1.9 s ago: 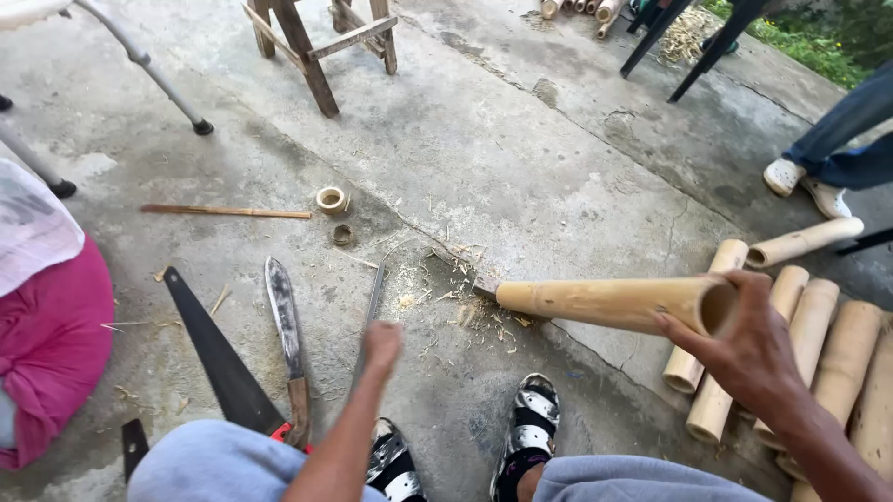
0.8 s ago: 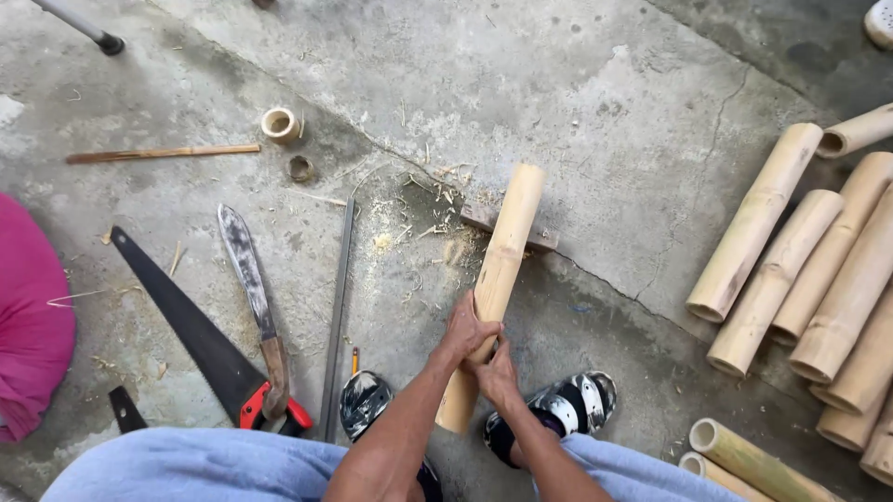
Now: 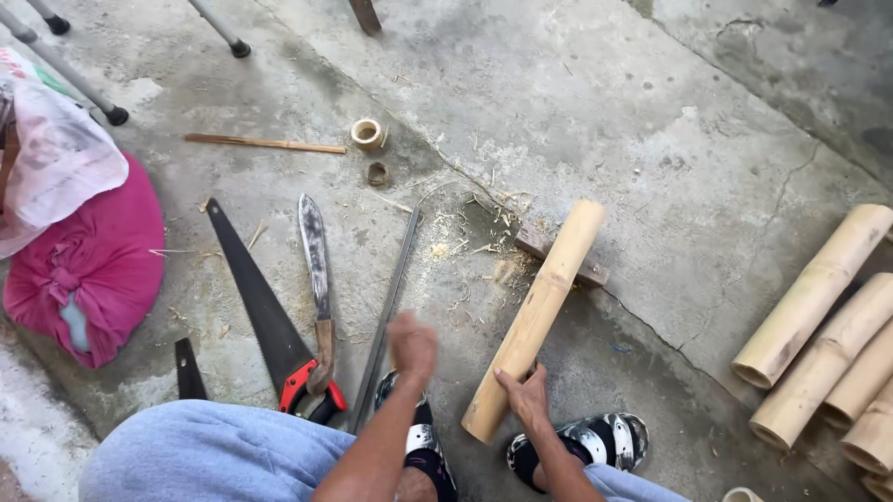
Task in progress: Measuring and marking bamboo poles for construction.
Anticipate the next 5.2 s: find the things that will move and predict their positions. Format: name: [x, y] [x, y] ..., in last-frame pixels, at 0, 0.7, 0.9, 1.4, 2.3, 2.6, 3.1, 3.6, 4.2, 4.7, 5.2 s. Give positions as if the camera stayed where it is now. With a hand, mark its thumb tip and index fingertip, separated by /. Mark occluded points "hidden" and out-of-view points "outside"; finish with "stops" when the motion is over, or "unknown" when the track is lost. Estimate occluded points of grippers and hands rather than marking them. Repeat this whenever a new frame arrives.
tan bamboo pole: [534, 318] [524, 319] [522, 315] [522, 314] [528, 305] [521, 302] [521, 302] [522, 299] [522, 299] [527, 299] [533, 301]
long metal ruler: [388, 315] [386, 293] [426, 250] [485, 291] [513, 285] [538, 295] [537, 295] [537, 289] [534, 290] [538, 290] [544, 300]
left hand: [426, 327]/[413, 317] [380, 337]/[372, 342] [418, 305]/[408, 306] [469, 352]/[460, 354] [484, 360]/[477, 349] [502, 373]/[497, 364] [503, 375]/[501, 358] [504, 370]/[501, 351] [504, 372]/[500, 350] [508, 370]/[505, 348] [491, 419]/[461, 420]
right hand: [496, 370]/[538, 360] [492, 364]/[534, 357] [497, 361]/[534, 356] [484, 365]/[531, 362] [489, 360]/[519, 350] [533, 317]/[529, 315] [526, 325]/[531, 315] [523, 324]/[533, 311] [519, 328]/[536, 308] [523, 327]/[539, 306] [527, 324]/[544, 303]

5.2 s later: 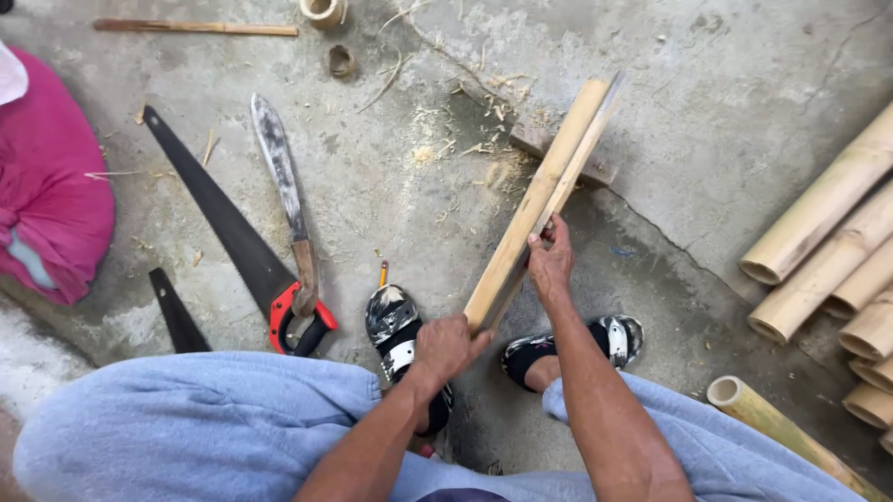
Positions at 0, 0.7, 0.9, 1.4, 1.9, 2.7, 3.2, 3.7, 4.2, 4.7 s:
yellow pencil: [382, 276] [382, 276] [371, 259] [369, 255] hidden hidden hidden [497, 215] [552, 179] [596, 103]
left hand: [492, 333]/[461, 334] [380, 275]/[365, 279] [371, 273]/[369, 276] [374, 268]/[370, 268] [376, 267]/[368, 270] [486, 344]/[469, 333] [483, 339]/[470, 334] [471, 191]/[482, 218] [547, 191]/[546, 187] [590, 112]/[586, 117]

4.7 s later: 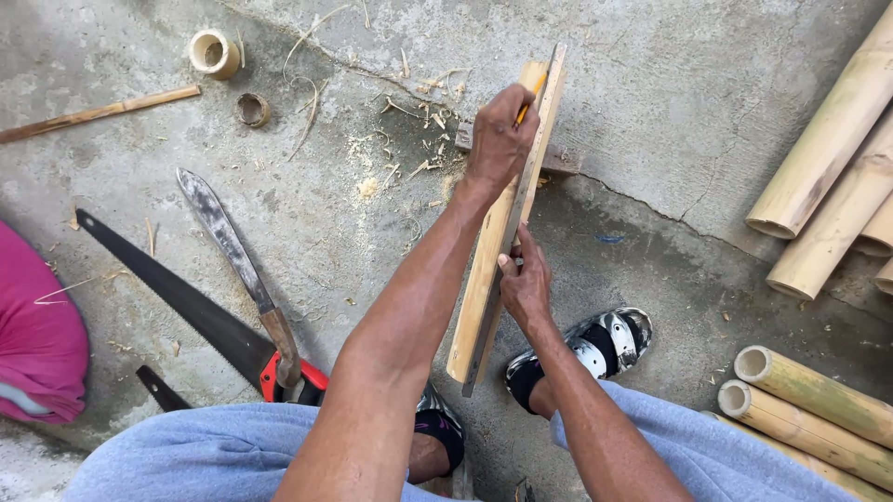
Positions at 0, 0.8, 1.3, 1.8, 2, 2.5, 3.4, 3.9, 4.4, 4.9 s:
tan bamboo pole: [501, 223] [500, 225] [497, 223] [498, 220] [504, 218] [513, 222] [505, 246] [587, 193] outside outside
long metal ruler: [512, 222] [510, 222] [504, 225] [507, 225] [513, 221] [521, 225] [433, 214] [385, 250] [419, 249] [449, 280]
yellow pencil: [530, 100] [475, 283] [453, 413] [473, 338] [480, 311] [540, 100] [402, 307] [374, 309] [412, 285] [434, 305]
left hand: [531, 105]/[528, 112] [478, 286]/[472, 287] [459, 416]/[451, 414] [463, 377]/[465, 383] [482, 295]/[479, 296] [541, 81]/[544, 89] [431, 311]/[426, 313] [395, 304]/[382, 303] [428, 269]/[425, 276] [452, 295]/[453, 299]
right hand: [502, 258]/[521, 223] [501, 262]/[517, 224] [500, 262]/[514, 223] [500, 263]/[515, 225] [502, 265]/[518, 225] [508, 269]/[524, 231] [462, 271]/[498, 238] [551, 225]/[566, 218] outside outside

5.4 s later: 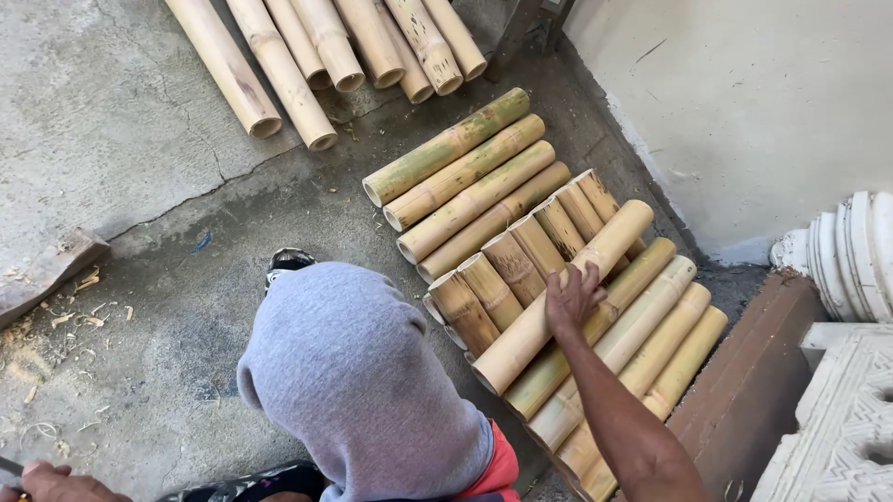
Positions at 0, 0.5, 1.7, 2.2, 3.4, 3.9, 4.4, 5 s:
long metal ruler: [8, 466] [9, 471] outside outside outside outside outside outside
yellow pencil: [22, 490] outside outside outside [11, 481] outside outside outside
pale bamboo pole with dark marks: [218, 56] [218, 56] [218, 56] [218, 56] [218, 56] [158, 17] [167, 101] outside
left hand: [40, 474]/[28, 479] [32, 473]/[44, 478] [40, 472]/[53, 471] [27, 448]/[32, 454] [70, 467]/[73, 479] [65, 448]/[47, 470] [68, 452]/[56, 461] outside
right hand: [549, 276]/[578, 269] [538, 279]/[544, 279] [531, 287]/[548, 298] [523, 274]/[537, 278] [233, 102]/[242, 86] [170, 117]/[197, 77] [144, 164]/[168, 175] outside

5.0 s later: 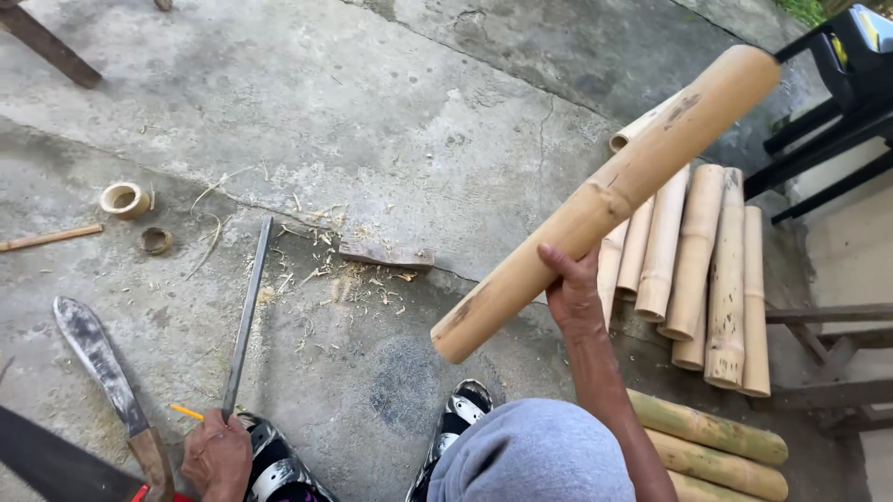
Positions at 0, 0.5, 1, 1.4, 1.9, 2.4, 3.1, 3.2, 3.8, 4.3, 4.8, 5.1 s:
long metal ruler: [241, 349] [229, 361] [184, 387] stops
yellow pencil: [193, 414] [182, 432] [246, 382] [261, 392] stops
pale bamboo pole with dark marks: [600, 205] [597, 195] [480, 238] [491, 236] [541, 251] [531, 288] [544, 330] [543, 331] [548, 337] stops
machete with wooden handle: [120, 395] [120, 395] [120, 395] [120, 395] [141, 393] [402, 289] [481, 342] [459, 340] [457, 339] [460, 344] stops
left hand: [235, 418]/[222, 418] [229, 433]/[216, 431] [289, 399]/[289, 390] [236, 404]/[233, 380] [176, 414]/[152, 427] [376, 368]/[369, 385] [441, 392]/[430, 423] [437, 392]/[429, 421] [437, 388]/[431, 414] [446, 390]/[438, 415] [451, 388]/[435, 413] [439, 372]/[428, 399]
right hand: [543, 248]/[566, 216] [532, 245]/[553, 210] [472, 231]/[482, 206] [453, 242]/[492, 210] [605, 251]/[600, 247] [542, 350]/[560, 275] [553, 397]/[591, 339] [552, 399]/[593, 343] [557, 400]/[599, 343] [557, 408]/[592, 348] [562, 398]/[601, 344] [567, 396]/[613, 346]

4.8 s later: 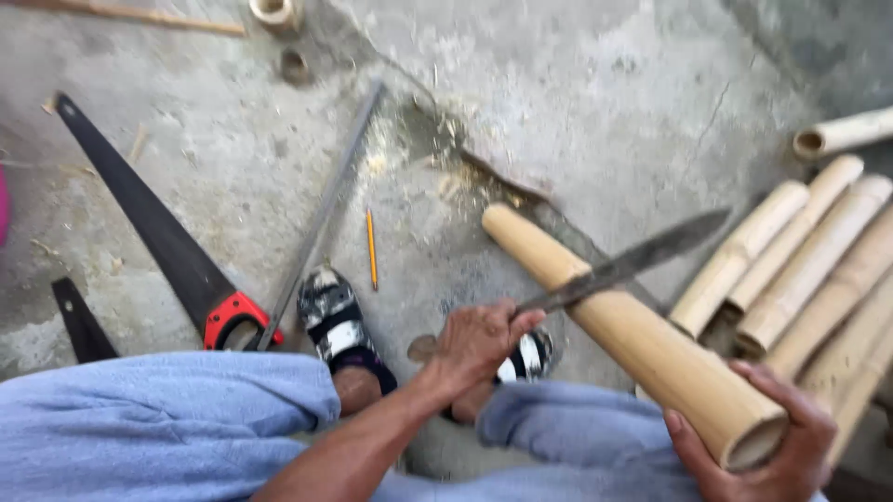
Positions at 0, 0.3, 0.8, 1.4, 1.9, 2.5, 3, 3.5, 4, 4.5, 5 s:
machete with wooden handle: [575, 290] [574, 298] [611, 299] [560, 281] [583, 285] [498, 258] [619, 312] [586, 296] [592, 302] [629, 320] [613, 310]
left hand: [548, 331]/[514, 344] [543, 311]/[512, 328] [550, 325]/[518, 341] [539, 324]/[503, 338] [546, 333]/[512, 344] [484, 281]/[460, 304] [563, 341]/[526, 358] [559, 332]/[523, 350] [560, 330]/[527, 341] [561, 344]/[528, 359] [556, 330]/[527, 348]
right hand: [672, 402]/[771, 378] [683, 404]/[774, 385] [681, 401]/[764, 387] [671, 421]/[769, 396] [671, 416]/[772, 387] [692, 420]/[779, 411] [688, 400]/[779, 389] [691, 407]/[773, 401] [694, 405]/[780, 396] [697, 402]/[788, 391] [701, 401]/[788, 396]

